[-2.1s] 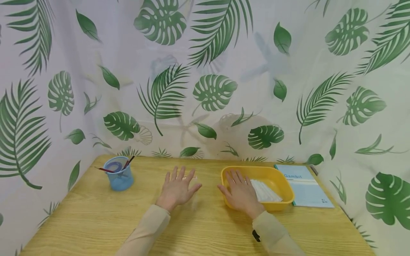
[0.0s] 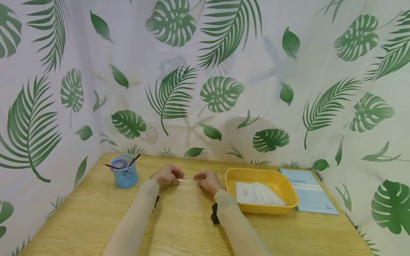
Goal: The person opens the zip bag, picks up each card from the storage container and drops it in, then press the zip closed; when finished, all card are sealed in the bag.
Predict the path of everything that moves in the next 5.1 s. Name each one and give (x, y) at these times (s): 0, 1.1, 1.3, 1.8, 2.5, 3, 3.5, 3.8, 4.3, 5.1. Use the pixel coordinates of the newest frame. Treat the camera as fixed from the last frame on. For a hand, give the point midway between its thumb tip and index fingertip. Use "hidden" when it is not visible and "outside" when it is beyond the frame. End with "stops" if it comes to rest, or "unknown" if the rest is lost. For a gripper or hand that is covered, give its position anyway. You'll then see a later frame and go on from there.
clear plastic zip bag: (186, 196) (185, 201) (184, 200) (185, 200) (193, 197) (199, 195) (204, 194) (200, 192) (203, 186) (211, 180)
left hand: (190, 176) (191, 179) (191, 178) (194, 175) (203, 171) (206, 175) (209, 176) (211, 174) (214, 171) (217, 173)
right hand: (204, 176) (201, 180) (201, 179) (204, 177) (209, 172) (210, 172) (210, 173) (212, 171) (212, 168) (217, 169)

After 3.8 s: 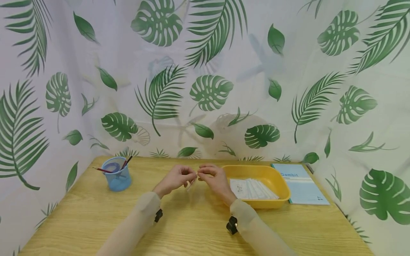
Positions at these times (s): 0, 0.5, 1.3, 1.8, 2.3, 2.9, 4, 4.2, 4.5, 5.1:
clear plastic zip bag: (194, 191) (197, 185) (204, 178) (205, 178) (204, 180) (205, 179) (204, 178) (203, 181) (204, 182) (205, 178)
left hand: (204, 172) (207, 170) (210, 171) (212, 170) (211, 172) (209, 170) (209, 164) stops
right hand: (205, 169) (205, 166) (210, 167) (211, 167) (211, 168) (215, 168) (210, 174) (212, 172) (216, 167) (219, 163)

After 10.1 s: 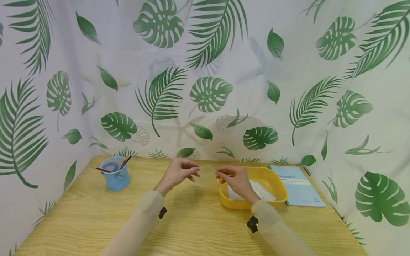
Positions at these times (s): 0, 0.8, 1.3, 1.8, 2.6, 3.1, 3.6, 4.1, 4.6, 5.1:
white card with small drawing: (236, 192) (236, 192) (236, 192) (236, 192) (237, 190) (237, 185) (234, 174) (229, 158) (219, 155) (210, 156)
right hand: (223, 168) (230, 172) (236, 175) (241, 178) (243, 183) (246, 172) (244, 161) (242, 149) (233, 146) (225, 148)

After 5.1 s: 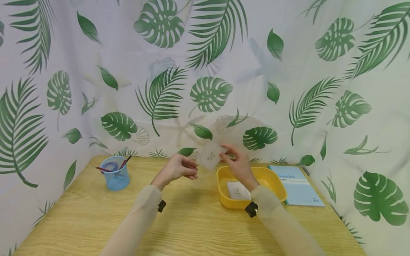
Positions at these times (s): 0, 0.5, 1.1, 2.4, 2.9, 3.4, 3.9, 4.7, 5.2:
white card with small drawing: (211, 156) (209, 159) (205, 169) (203, 182) stops
right hand: (225, 148) (221, 152) (216, 158) (223, 163) (232, 169) (241, 174) (243, 182) stops

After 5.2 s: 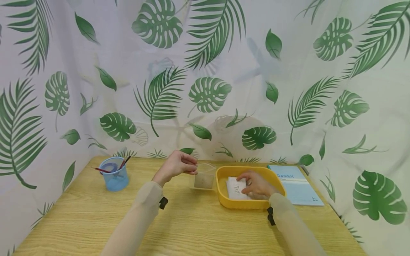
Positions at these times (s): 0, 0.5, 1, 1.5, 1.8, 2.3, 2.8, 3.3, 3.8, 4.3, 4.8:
white card with small drawing: (237, 188) (239, 184) (235, 172) (233, 163) (232, 161) (226, 154) (216, 148) (210, 155) (207, 162) (205, 173) (203, 181)
right hand: (242, 182) (245, 173) (243, 162) (243, 154) (242, 152) (238, 147) (229, 143) (223, 148) (218, 152) (217, 160) (219, 161)

